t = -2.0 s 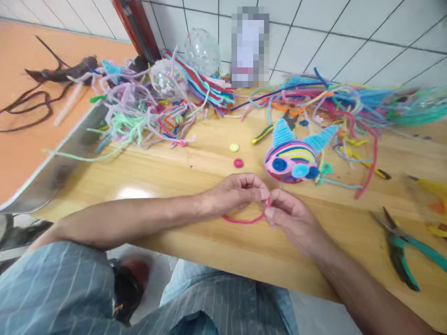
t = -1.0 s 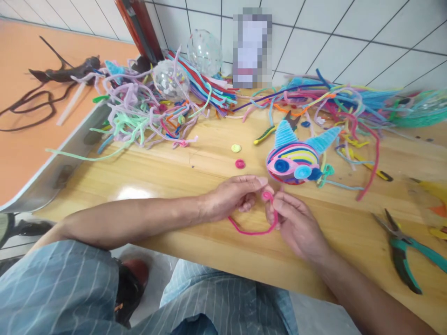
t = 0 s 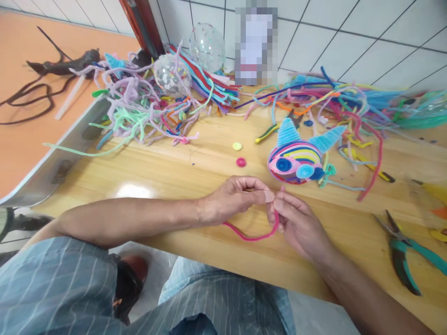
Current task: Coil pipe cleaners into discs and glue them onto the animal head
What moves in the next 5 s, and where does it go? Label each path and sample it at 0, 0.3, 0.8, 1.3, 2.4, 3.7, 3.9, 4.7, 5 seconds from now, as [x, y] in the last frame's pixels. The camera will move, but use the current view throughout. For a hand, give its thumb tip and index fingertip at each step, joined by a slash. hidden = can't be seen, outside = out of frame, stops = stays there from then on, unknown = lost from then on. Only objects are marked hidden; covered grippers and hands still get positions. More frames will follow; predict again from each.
hot pink pipe cleaner: [265, 235] [268, 236] [264, 230] [276, 241] [265, 234] [257, 220] [261, 220] [260, 223] [265, 234]
left hand: [282, 194]/[270, 202] [278, 183]/[270, 200] [281, 192]/[268, 207] [280, 204]/[271, 206] [281, 190]/[270, 200] [282, 196]/[266, 202] [281, 194]/[264, 202] [280, 198]/[267, 204] [283, 200]/[272, 204]
right hand: [271, 199]/[273, 214] [275, 198]/[276, 212] [271, 200]/[269, 214] [275, 199]/[283, 218] [273, 196]/[273, 210] [263, 207]/[266, 225] [267, 203]/[261, 218] [264, 203]/[264, 220] [271, 204]/[271, 220]

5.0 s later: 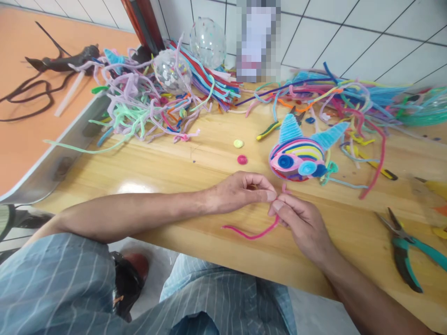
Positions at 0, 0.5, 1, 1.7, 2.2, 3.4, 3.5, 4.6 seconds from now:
hot pink pipe cleaner: [266, 231] [270, 231] [282, 231] [287, 230] [274, 222] [268, 219] [269, 218] [276, 202]
left hand: [285, 197]/[273, 201] [280, 195]/[271, 199] [277, 196]/[274, 199] [274, 198]/[271, 200] [275, 180]/[270, 194] [276, 192]/[270, 197] [276, 190]/[272, 197] [281, 207]/[273, 211]
right hand: [272, 201]/[272, 218] [273, 199]/[266, 212] [279, 193]/[275, 209] [277, 197]/[272, 213] [276, 196]/[275, 213] [272, 198]/[275, 210] [274, 197]/[273, 204] [280, 202]/[272, 206]

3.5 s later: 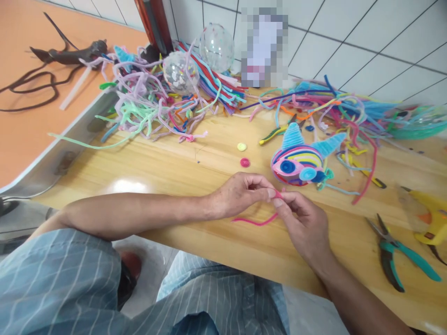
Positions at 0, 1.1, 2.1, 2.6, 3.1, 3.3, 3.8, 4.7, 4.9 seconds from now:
hot pink pipe cleaner: [270, 219] [278, 204] [276, 202] [277, 201] [275, 204] stops
left hand: [278, 192]/[274, 198] [284, 209]/[275, 212] [274, 201]/[270, 208] [276, 203]/[273, 208] [273, 201]/[272, 208] [274, 203]/[273, 211] [274, 202]/[272, 208] [273, 202]/[271, 210] [275, 205]/[271, 211]
right hand: [275, 199]/[274, 206] [281, 204]/[274, 207] [277, 206]/[271, 207] [277, 205]/[270, 208] [278, 206]/[270, 213] stops

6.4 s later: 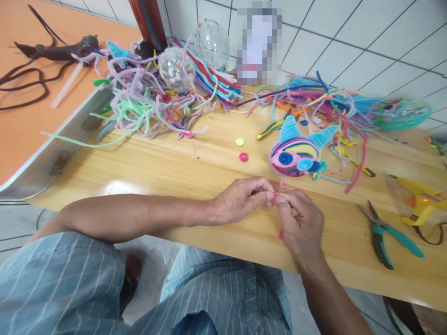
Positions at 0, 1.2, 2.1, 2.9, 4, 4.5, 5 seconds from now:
left hand: [274, 195]/[272, 203] [275, 193]/[269, 199] [273, 193]/[269, 199] [274, 191]/[270, 199] [272, 194]/[268, 200] [272, 195]/[269, 198] [276, 189]/[269, 194]
right hand: [279, 197]/[272, 205] [278, 197]/[272, 205] [278, 196]/[271, 202] [279, 194]/[272, 202] [278, 196]/[273, 197] [279, 196]/[273, 193] [280, 195]/[269, 195]

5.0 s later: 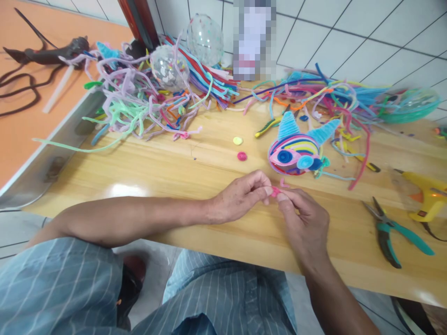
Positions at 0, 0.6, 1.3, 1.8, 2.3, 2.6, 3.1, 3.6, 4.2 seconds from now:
left hand: [275, 189]/[269, 194] [278, 189]/[268, 196] [275, 190]/[268, 199] [278, 192]/[270, 199] [281, 193]/[269, 191] [284, 200]/[274, 196] [283, 197]/[271, 199] [281, 199]/[270, 202] [280, 203]/[277, 191]
right hand: [280, 195]/[269, 195] [279, 194]/[271, 201] [278, 194]/[274, 210] [279, 194]/[275, 206] [287, 193]/[279, 188] [287, 197]/[282, 192] [278, 201]/[278, 195] [280, 198]/[278, 193] [282, 195]/[284, 198]

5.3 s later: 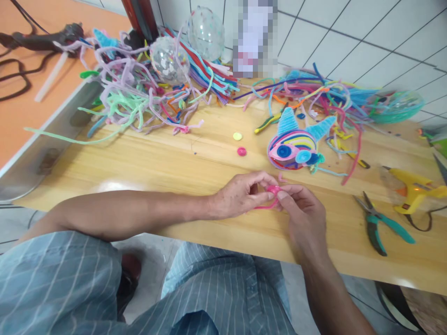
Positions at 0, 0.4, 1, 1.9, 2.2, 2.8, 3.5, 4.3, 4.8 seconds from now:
hot pink pipe cleaner: [274, 193] [276, 196] [275, 199] [281, 204] [282, 198] [295, 204] [297, 217] [286, 222] [274, 197]
teal-handled pliers: [373, 217] [373, 217] [373, 217] [373, 219] [375, 221] [317, 223] [297, 219] [296, 230] [350, 212]
left hand: [281, 198]/[276, 192] [281, 189]/[273, 194] [277, 192]/[271, 197] [275, 198]/[269, 202] [278, 194]/[268, 198] [295, 202]/[282, 207] [294, 214]/[281, 214] [290, 219]/[283, 221] [278, 191]/[274, 199]
right hand: [277, 191]/[278, 193] [278, 191]/[279, 194] [277, 196]/[279, 193] [366, 228]/[394, 217] [370, 229]/[388, 220] [311, 233]/[325, 205] [293, 231]/[302, 200] [286, 234]/[287, 217] [346, 220]/[353, 208]

